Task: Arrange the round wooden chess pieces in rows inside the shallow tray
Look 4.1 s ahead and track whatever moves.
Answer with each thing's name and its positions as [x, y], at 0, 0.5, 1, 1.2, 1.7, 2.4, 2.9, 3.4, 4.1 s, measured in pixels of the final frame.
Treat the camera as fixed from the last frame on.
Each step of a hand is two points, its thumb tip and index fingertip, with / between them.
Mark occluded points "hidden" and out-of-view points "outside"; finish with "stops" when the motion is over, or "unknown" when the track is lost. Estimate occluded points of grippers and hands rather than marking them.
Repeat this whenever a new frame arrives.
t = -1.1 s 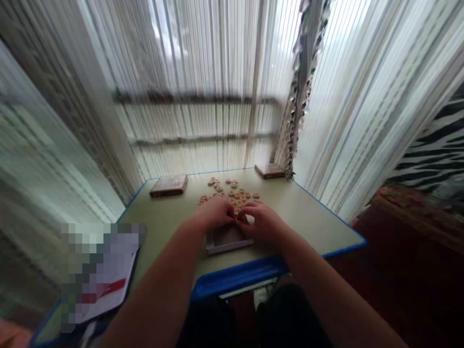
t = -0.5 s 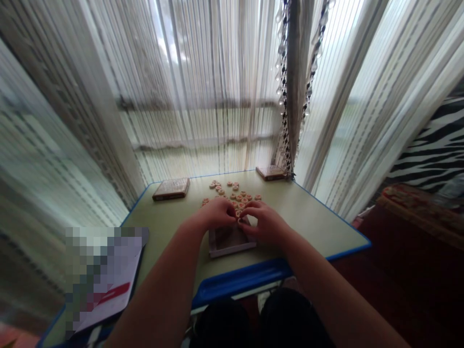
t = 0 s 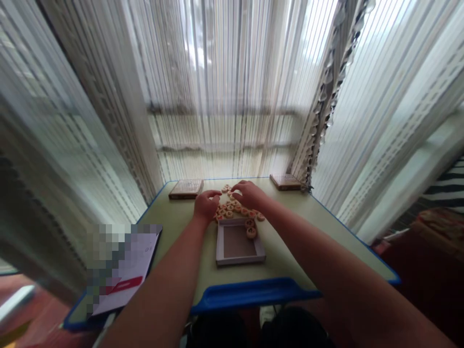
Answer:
round wooden chess piece: hidden [228, 185] [228, 185] [227, 183] [246, 226] [251, 250] [252, 249] [249, 250] [251, 244]
left hand: [217, 195]/[222, 193] [218, 194]/[222, 194] [218, 195]/[221, 195] [217, 195]/[221, 195] [224, 195]/[226, 196] [216, 219]/[216, 223] [215, 220]/[216, 222] [212, 218]/[211, 222] [213, 219]/[210, 223]
right hand: [232, 193]/[231, 191] [231, 188]/[233, 188] [229, 185]/[231, 185] [226, 185]/[226, 183] [248, 221]/[242, 214] [252, 253]/[248, 247] [259, 258]/[249, 256] [251, 261]/[246, 260] [251, 256]/[250, 252]

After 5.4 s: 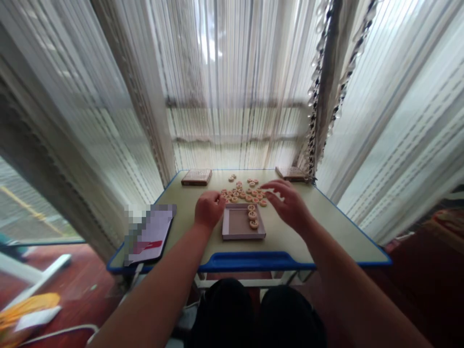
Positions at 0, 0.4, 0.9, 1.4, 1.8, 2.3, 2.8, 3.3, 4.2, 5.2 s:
round wooden chess piece: hidden hidden hidden hidden hidden hidden [247, 189] [252, 188] [253, 224] [252, 221]
left hand: [220, 197]/[220, 201] [219, 195]/[219, 201] [237, 185]/[241, 186] [231, 187]/[231, 190] [232, 189]/[231, 190] [240, 190]/[238, 186] [246, 191]/[247, 187] [243, 190]/[245, 183] [247, 217]/[249, 201] [247, 219]/[251, 202]
right hand: [265, 193]/[258, 189] [257, 190]/[252, 181] [257, 189]/[251, 184] [257, 188]/[252, 186] [256, 190]/[252, 189] [251, 191]/[248, 186] [248, 192]/[246, 185] [252, 189]/[252, 182] [258, 228]/[254, 225] [254, 224]/[251, 222]

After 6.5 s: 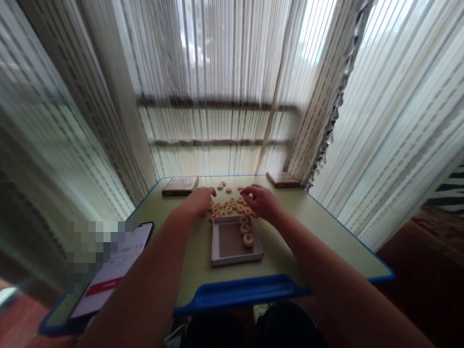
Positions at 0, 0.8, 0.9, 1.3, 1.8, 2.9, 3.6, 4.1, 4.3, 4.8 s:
round wooden chess piece: hidden hidden hidden [239, 192] [240, 194] [228, 250] [236, 252] [239, 251] [240, 250] [245, 246]
left hand: [211, 203]/[217, 197] [228, 204]/[229, 201] [231, 200]/[231, 197] [239, 194]/[236, 190] [239, 195]/[236, 194] [229, 217]/[231, 212] [229, 220]/[231, 216] [228, 217]/[229, 219] stops
right hand: [245, 198]/[242, 196] [245, 197]/[243, 192] [243, 197]/[241, 192] [242, 202]/[239, 193] [244, 198]/[240, 192] [233, 249]/[229, 251] [240, 246]/[234, 254] [245, 251]/[241, 255] [246, 250]/[244, 255] [249, 250]/[246, 255]

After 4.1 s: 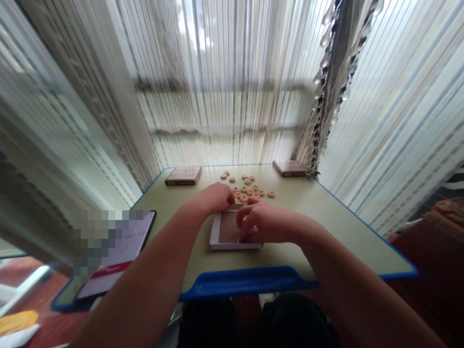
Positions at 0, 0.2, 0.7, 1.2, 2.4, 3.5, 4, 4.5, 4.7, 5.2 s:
round wooden chess piece: hidden hidden hidden hidden hidden hidden hidden [271, 189] [277, 189] [251, 237]
left hand: [230, 205]/[231, 208] [231, 204]/[232, 207] [229, 204]/[233, 206] [229, 203]/[234, 205] [217, 195]/[222, 194] [217, 189]/[223, 193] [220, 192]/[231, 191] [207, 191]/[215, 183] [211, 184]/[215, 178] [220, 184]/[222, 182]
right hand: [246, 240]/[242, 243] [247, 238]/[245, 243] [251, 239]/[247, 243] [251, 239]/[248, 242] [254, 194]/[248, 190] [265, 186]/[258, 185] [263, 187]/[259, 186] [273, 185]/[268, 186] [277, 187]/[275, 187] [251, 240]/[248, 230]

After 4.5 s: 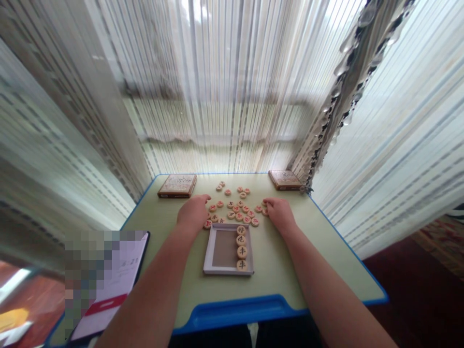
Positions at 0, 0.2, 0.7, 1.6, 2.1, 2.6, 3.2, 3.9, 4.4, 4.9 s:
round wooden chess piece: [265, 203] [272, 204] [245, 265] stops
round wooden chess piece: hidden hidden hidden hidden hidden hidden [230, 213] [224, 212] [226, 234] [228, 237]
left hand: [203, 209]/[210, 199] [206, 203]/[211, 195] [216, 205]/[217, 200] [211, 213]/[214, 211] [214, 215]/[218, 214] [204, 208]/[207, 208] [217, 214]/[221, 211] [222, 215]/[221, 211] [230, 238]/[230, 242] [230, 242]/[227, 243]
right hand: [268, 203]/[263, 202] [272, 204]/[270, 203] [246, 276]/[243, 266] [244, 275]/[238, 269] [248, 276]/[247, 277] [231, 218]/[232, 214] [229, 217]/[229, 212] [229, 217]/[227, 207] [241, 203]/[240, 205] [240, 209]/[239, 212]

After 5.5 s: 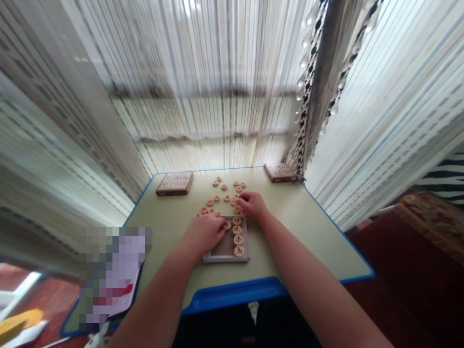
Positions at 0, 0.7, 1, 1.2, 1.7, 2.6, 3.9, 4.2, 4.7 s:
round wooden chess piece: hidden hidden hidden hidden hidden [233, 205] [229, 222] stops
left hand: [229, 227]/[225, 229] [230, 227]/[226, 226] [227, 226]/[228, 227] [224, 225]/[227, 223] [204, 204]/[207, 198] [208, 207]/[211, 204] [224, 225]/[225, 215] [229, 231]/[230, 217] [230, 230]/[229, 218]
right hand: [239, 200]/[239, 206] [239, 198]/[239, 203] [240, 196]/[240, 202] [240, 196]/[240, 201] [248, 192]/[244, 189] [233, 204]/[233, 201] [227, 223]/[228, 220] [229, 219]/[228, 218] [230, 224]/[227, 221]

